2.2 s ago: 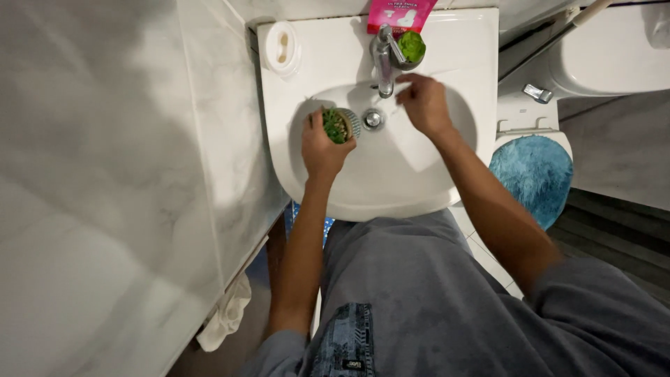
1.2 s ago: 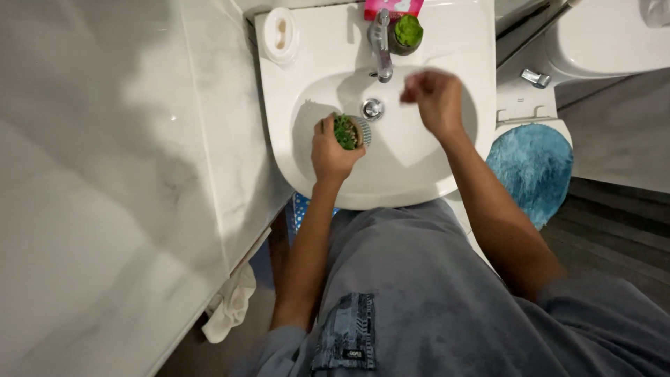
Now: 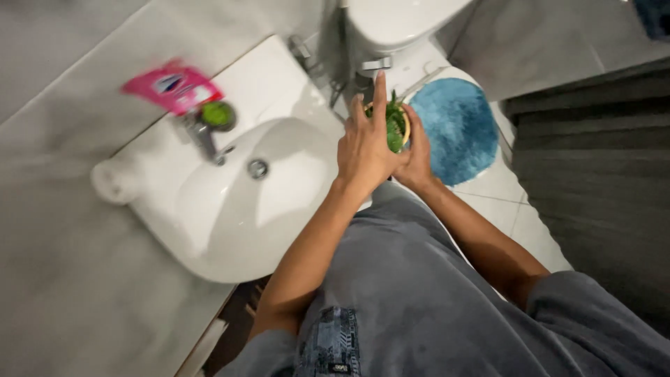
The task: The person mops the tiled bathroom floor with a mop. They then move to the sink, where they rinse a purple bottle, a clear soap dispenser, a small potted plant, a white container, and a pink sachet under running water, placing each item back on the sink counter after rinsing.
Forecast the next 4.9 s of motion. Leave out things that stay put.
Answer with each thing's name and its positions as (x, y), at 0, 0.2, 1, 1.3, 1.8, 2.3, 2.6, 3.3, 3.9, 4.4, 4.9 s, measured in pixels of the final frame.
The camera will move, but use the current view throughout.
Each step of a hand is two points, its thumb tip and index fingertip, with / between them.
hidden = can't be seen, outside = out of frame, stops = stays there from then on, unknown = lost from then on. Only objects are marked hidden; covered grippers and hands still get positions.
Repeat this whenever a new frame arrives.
leafy plant in patterned pot: (393, 126) (437, 115) (464, 48) (463, 34) (430, 20) (481, 42) (489, 25) outside outside outside outside
left hand: (406, 151)/(377, 72) (475, 138)/(441, 48) (594, 26)/outside (592, 9)/outside outside (567, 17)/outside (540, 13)/outside outside outside (370, 75)/(347, 62) (232, 166)/(228, 162)
right hand: (374, 149)/(405, 105) (440, 142)/(481, 85) (551, 18)/(528, 2) (535, 21)/(510, 7) (580, 67)/(600, 40) (518, 31)/outside (517, 12)/outside outside outside outside (271, 125)/(256, 74)

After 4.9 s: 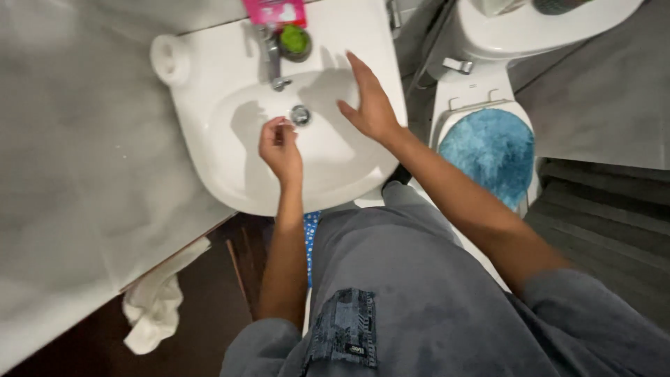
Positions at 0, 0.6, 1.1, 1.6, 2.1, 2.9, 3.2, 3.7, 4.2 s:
small green succulent in dark pot: (294, 42) (271, 58) (260, 48) (227, 44) stops
white plastic container: (171, 59) (171, 59) (161, 64) (243, 120) (270, 112) (269, 106) (272, 106) (264, 112) (263, 113)
chrome faucet lever: (266, 44) (266, 44) (266, 44) (256, 47) (258, 43) (252, 39) (252, 39) (238, 39) (240, 35)
left hand: (285, 124)/(284, 119) (237, 117)/(245, 118) (171, 73)/(119, 66) (230, 131)/(208, 112) (262, 112)/(250, 94) (255, 106)/(244, 95) (257, 107)/(238, 91) (259, 115)/(237, 96) (252, 116)/(231, 97)
right hand: (339, 104)/(350, 52) (275, 77)/(291, 44) (273, 71)/(285, 30) (230, 69)/(249, 33) (246, 63)/(249, 28) (273, 101)/(277, 105) (275, 95)/(287, 106) (238, 54)/(240, 42) (241, 48)/(252, 52)

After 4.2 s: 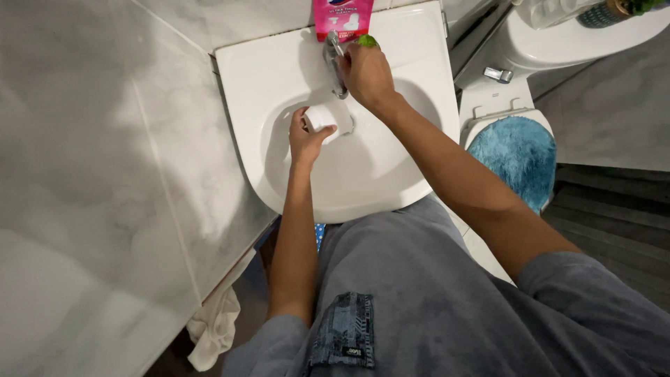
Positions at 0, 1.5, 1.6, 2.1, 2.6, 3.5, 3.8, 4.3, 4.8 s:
white plastic container: (328, 121) (328, 118) (328, 119) (339, 123) (344, 127) (344, 123) stops
chrome faucet lever: (337, 46) (340, 60) stops
left hand: (335, 126)/(309, 106) (333, 111)/(307, 103) (333, 112)/(306, 102) (349, 122)/(320, 106) (332, 116)/(328, 124) (350, 116)/(327, 113) (353, 120)/(325, 107) (353, 114)/(324, 102) (355, 126)/(336, 103)
right hand: (340, 59)/(349, 63) (346, 102)/(348, 110) (345, 104)/(346, 109) (344, 96)/(332, 101) (355, 109)/(342, 106) (351, 99)/(344, 107) (352, 100)/(353, 122) (350, 100)/(340, 101) (356, 101)/(354, 110)

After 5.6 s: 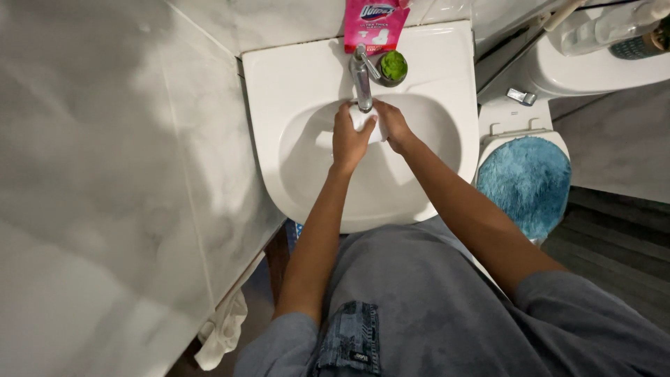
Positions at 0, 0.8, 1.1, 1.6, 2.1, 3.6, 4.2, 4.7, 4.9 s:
white plastic container: (366, 123) (370, 125) (371, 125) (371, 122) (372, 126) (347, 122) (362, 162) (391, 164) (391, 163)
left hand: (375, 118)/(352, 101) (380, 117)/(354, 103) (383, 126)/(360, 104) (385, 132)/(361, 105) (380, 134)/(361, 105) (367, 134)/(337, 108) (371, 181)/(353, 140) (380, 196)/(360, 150) (376, 191)/(353, 150)
right hand: (376, 103)/(366, 104) (376, 102)/(362, 106) (371, 101)/(362, 110) (376, 106)/(374, 112) (378, 107)/(384, 111) (372, 91)/(374, 63) (382, 188)/(373, 144) (398, 185)/(399, 151) (402, 183)/(403, 149)

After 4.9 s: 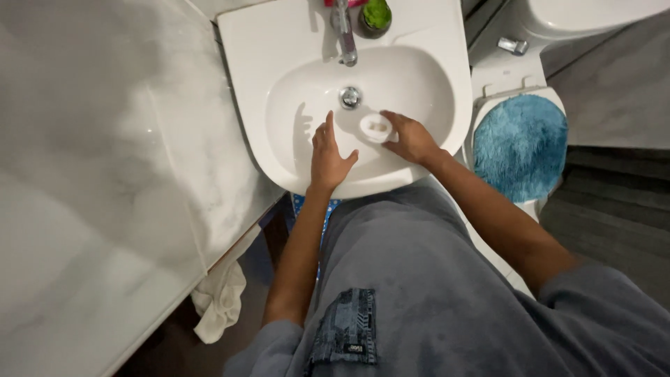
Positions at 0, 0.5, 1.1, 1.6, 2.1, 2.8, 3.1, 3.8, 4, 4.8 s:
white plastic container: (376, 128) (379, 142) (382, 103) (470, 68) outside outside stops
clear soap dispenser: outside outside outside outside (637, 106) (655, 128) (620, 114) (276, 46) (264, 21) (259, 11)
left hand: (357, 155)/(328, 112) (386, 154)/(380, 113) (436, 109)/(415, 76) (561, 70)/(555, 27) outside outside (633, 139)/outside (318, 67)/(274, 39) (285, 45)/(253, 4) (305, 27)/(246, 15)
right hand: (384, 145)/(383, 109) (395, 156)/(391, 119) (571, 112)/(645, 66) outside outside outside (665, 111)/outside (462, 124)/(482, 84) (468, 132)/(491, 98) (514, 140)/(539, 109)

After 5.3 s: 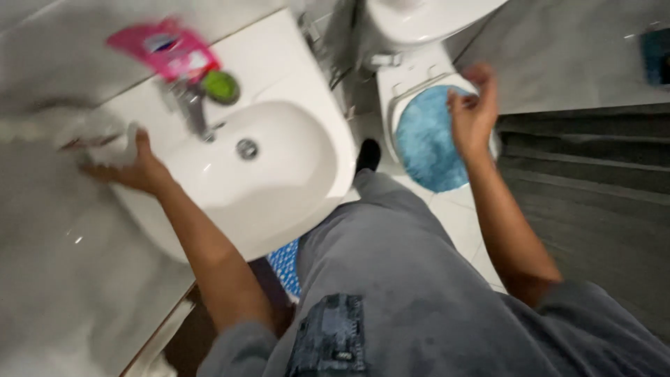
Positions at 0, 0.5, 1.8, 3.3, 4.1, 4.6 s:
small green succulent in dark pot: (220, 87) (220, 87) (220, 87) (192, 90) (186, 167) (174, 154)
purple bottle with black pump: hidden outside (69, 186) (62, 173) stops
chrome faucet lever: (178, 99) (178, 99) (178, 99) (178, 99) (178, 99) (154, 95)
left hand: (142, 133)/(69, 162) (198, 153)/(131, 178) (106, 176)/(51, 183) (159, 181)/(122, 179) (196, 173)/(170, 163) (176, 158)/(159, 144)
right hand: (456, 92)/(476, 67) outside (159, 203)/(146, 151) (182, 119)/(171, 77) (172, 129)/(156, 100) (141, 113)/(132, 92)

